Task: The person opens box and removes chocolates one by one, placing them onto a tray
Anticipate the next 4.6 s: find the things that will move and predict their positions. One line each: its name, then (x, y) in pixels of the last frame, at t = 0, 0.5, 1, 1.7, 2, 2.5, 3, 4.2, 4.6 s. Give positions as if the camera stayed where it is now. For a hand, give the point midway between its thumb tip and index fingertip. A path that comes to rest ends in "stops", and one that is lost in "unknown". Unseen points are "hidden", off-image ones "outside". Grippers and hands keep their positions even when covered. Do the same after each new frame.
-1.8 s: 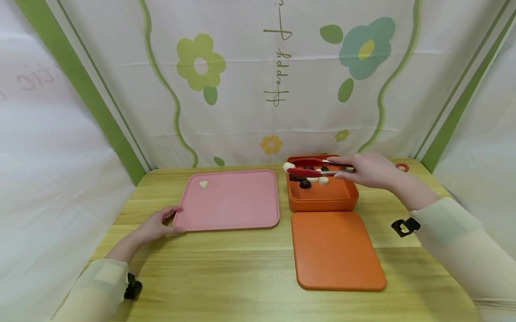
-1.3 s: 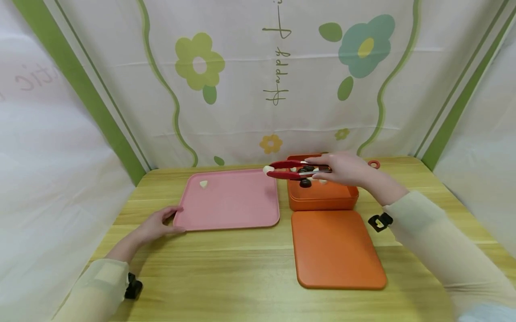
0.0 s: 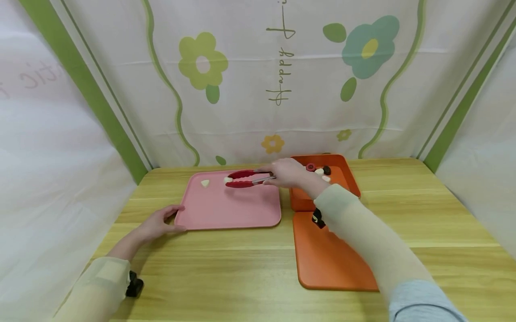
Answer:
red-tipped metal tongs: (258, 177) (249, 177) (250, 177) (252, 174) (261, 173) (282, 174) (312, 171) (344, 183) (342, 184)
right hand: (259, 179) (251, 179) (249, 178) (253, 174) (262, 173) (287, 175) (317, 173) (350, 186) (345, 187)

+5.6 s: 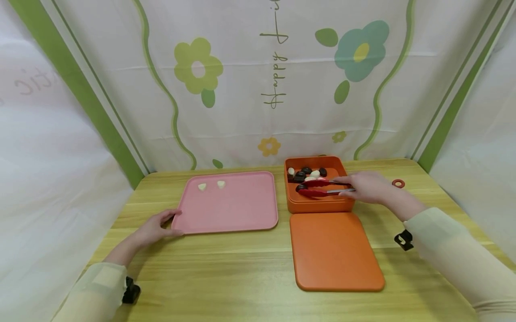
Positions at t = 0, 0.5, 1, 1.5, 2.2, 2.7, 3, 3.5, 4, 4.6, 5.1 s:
red-tipped metal tongs: (334, 188) (335, 187) (337, 180) (333, 175) (313, 173) (297, 173) (290, 174) (278, 175) (271, 176) (267, 179) (265, 180)
round dark chocolate: (302, 188) (301, 188) (301, 178) (296, 174) (276, 172) (264, 173) (257, 174) (249, 175) (242, 179) (240, 182) (240, 183)
right hand: (337, 190) (338, 189) (343, 184) (341, 178) (320, 175) (304, 175) (297, 176) (284, 177) (273, 179) (268, 180) (266, 180)

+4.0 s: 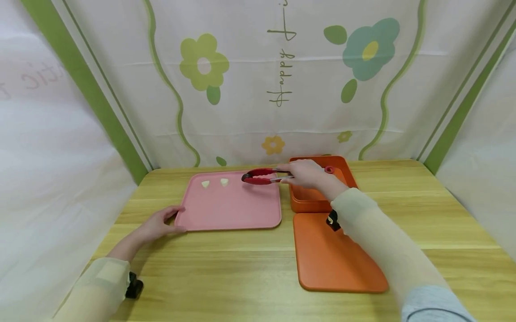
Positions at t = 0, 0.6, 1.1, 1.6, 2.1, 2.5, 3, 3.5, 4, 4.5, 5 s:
red-tipped metal tongs: (276, 175) (271, 178) (270, 179) (272, 176) (281, 173) (291, 175) (314, 172) (335, 177) (349, 180) (355, 181) (354, 181)
right hand: (278, 178) (272, 179) (271, 179) (273, 177) (285, 173) (296, 177) (319, 175) (341, 180) (357, 183) stops

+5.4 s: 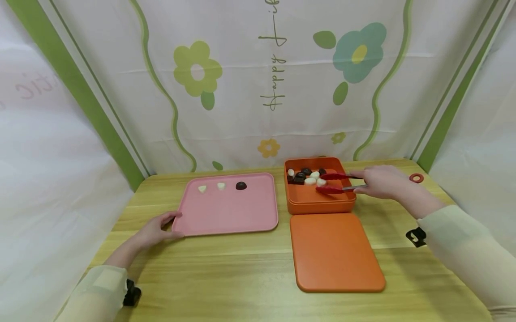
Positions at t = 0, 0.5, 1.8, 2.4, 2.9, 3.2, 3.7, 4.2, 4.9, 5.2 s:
red-tipped metal tongs: (347, 182) (347, 186) (344, 182) (329, 178) (314, 177) (306, 178) (293, 180) (286, 180) stops
white heart chocolate: (321, 182) (320, 185) (311, 180) (295, 175) (281, 176) (275, 177) (266, 179) (261, 181) stops
right hand: (353, 185) (353, 188) (352, 186) (335, 182) (319, 180) (310, 180) (296, 181) (287, 182) stops

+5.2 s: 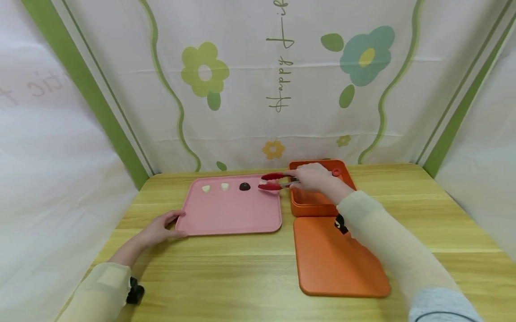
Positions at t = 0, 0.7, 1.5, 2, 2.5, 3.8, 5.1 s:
red-tipped metal tongs: (288, 181) (307, 173) (332, 179) (347, 182) (347, 183) (342, 185) (348, 179)
right hand: (288, 182) (310, 176) (340, 183) (356, 186) (354, 187) (349, 186) (357, 183)

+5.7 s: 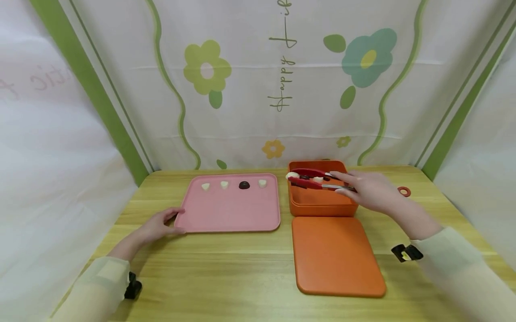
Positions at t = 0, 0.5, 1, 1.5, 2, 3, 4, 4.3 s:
red-tipped metal tongs: (327, 181) (304, 181) (280, 185) (263, 187) (246, 190) (230, 196) (240, 194) (254, 190)
oval white chocolate: (292, 175) (270, 179) (247, 184) (232, 187) (219, 192) (204, 198) stops
right hand: (335, 185) (312, 185) (286, 188) (264, 190) (249, 194) (229, 198) (242, 195) (255, 192)

